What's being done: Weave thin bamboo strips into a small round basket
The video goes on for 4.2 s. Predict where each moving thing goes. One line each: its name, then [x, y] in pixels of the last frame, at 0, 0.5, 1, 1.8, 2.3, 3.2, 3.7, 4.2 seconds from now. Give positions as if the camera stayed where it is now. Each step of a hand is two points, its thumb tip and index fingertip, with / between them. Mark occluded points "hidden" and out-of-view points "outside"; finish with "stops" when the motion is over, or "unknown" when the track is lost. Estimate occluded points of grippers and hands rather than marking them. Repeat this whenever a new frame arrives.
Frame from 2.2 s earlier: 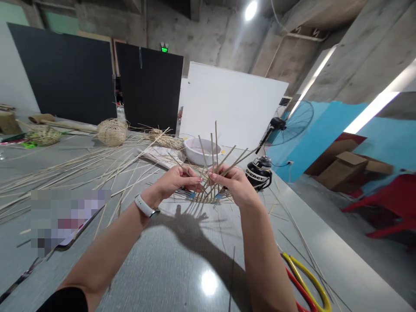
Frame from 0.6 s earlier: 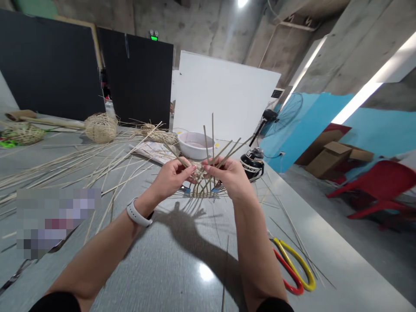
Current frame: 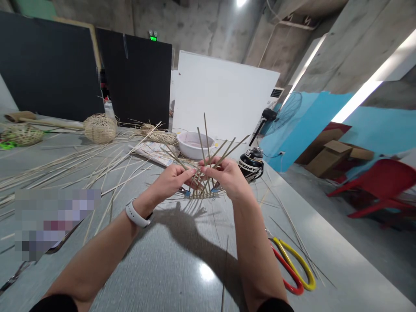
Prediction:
left hand: [201, 170]/[200, 183] [201, 171]/[199, 177] [199, 174]/[197, 180] [199, 173]/[195, 176] [200, 175]/[195, 178] [199, 175]/[193, 170] [200, 176]/[192, 172] [201, 180]/[194, 168]
right hand: [200, 168]/[200, 166] [201, 166]/[208, 170] [201, 168]/[202, 168] [203, 165]/[204, 171] [201, 169]/[202, 165] [199, 165]/[204, 166] [201, 166]/[206, 168] [201, 173]/[205, 173]

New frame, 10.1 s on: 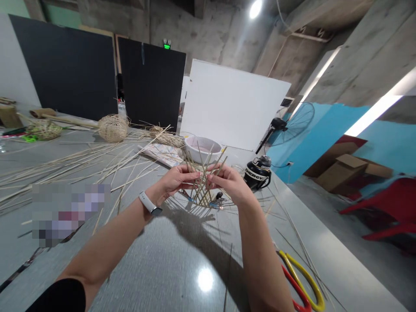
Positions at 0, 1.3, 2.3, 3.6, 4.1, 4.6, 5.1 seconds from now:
left hand: [204, 175]/[196, 176] [206, 178]/[201, 175] [206, 178]/[202, 177] [204, 167]/[198, 170] [204, 169]/[199, 170] [205, 167]/[198, 168] [207, 172]/[204, 171]
right hand: [207, 177]/[207, 172] [208, 170]/[209, 168] [206, 168]/[206, 173] [204, 167]/[207, 175] [207, 164]/[213, 173] [205, 170]/[211, 177] [205, 166]/[206, 174]

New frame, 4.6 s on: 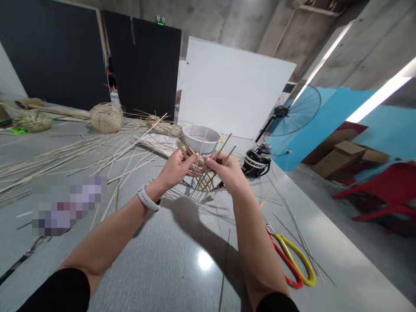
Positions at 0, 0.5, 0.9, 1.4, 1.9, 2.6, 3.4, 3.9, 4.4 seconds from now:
left hand: [203, 155]/[196, 157] [206, 161]/[203, 159] [201, 151]/[195, 154] [198, 152]/[193, 154] [191, 146]/[186, 149] [198, 154]/[194, 155] [199, 152]/[192, 154] [199, 152]/[193, 155] [202, 154]/[195, 156]
right hand: [203, 158]/[210, 165] [203, 154]/[205, 162] [218, 147]/[221, 155] [201, 164]/[204, 172] [205, 158]/[209, 168] [202, 160]/[206, 168] [201, 163]/[206, 171] [206, 160]/[209, 169] [208, 160]/[211, 168]

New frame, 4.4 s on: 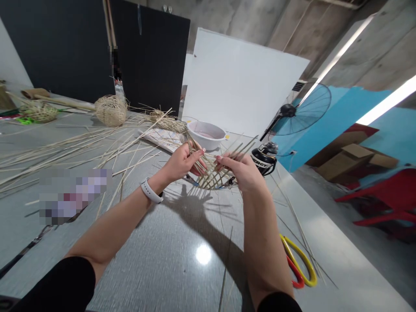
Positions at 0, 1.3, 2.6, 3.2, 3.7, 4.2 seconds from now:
right hand: [215, 157]/[218, 165] [203, 168]/[204, 167] [213, 154]/[213, 166] [209, 155]/[211, 156] [211, 153]/[211, 156] [217, 151]/[216, 158]

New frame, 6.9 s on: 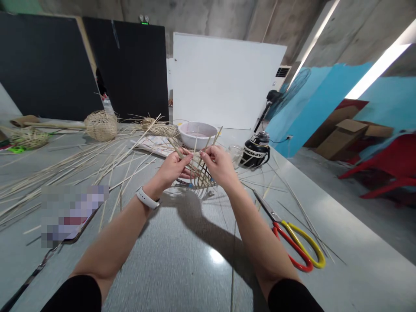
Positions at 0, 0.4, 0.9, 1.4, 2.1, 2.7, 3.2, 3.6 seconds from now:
partly woven bamboo basket with clips: [199, 172] [192, 160] [198, 161] [199, 163] stops
left hand: [197, 154]/[192, 155] [182, 140]/[176, 144] [191, 145]/[186, 150] [194, 147]/[189, 151] [191, 145]/[187, 149] [193, 146]/[188, 150] [195, 149]/[195, 155] [192, 146]/[189, 151]
right hand: [202, 152]/[203, 157] [209, 154]/[210, 145] [199, 164]/[210, 150] [201, 164]/[211, 152] [204, 166]/[209, 149] [204, 168]/[208, 149] [205, 168]/[208, 153] [201, 167]/[207, 149]

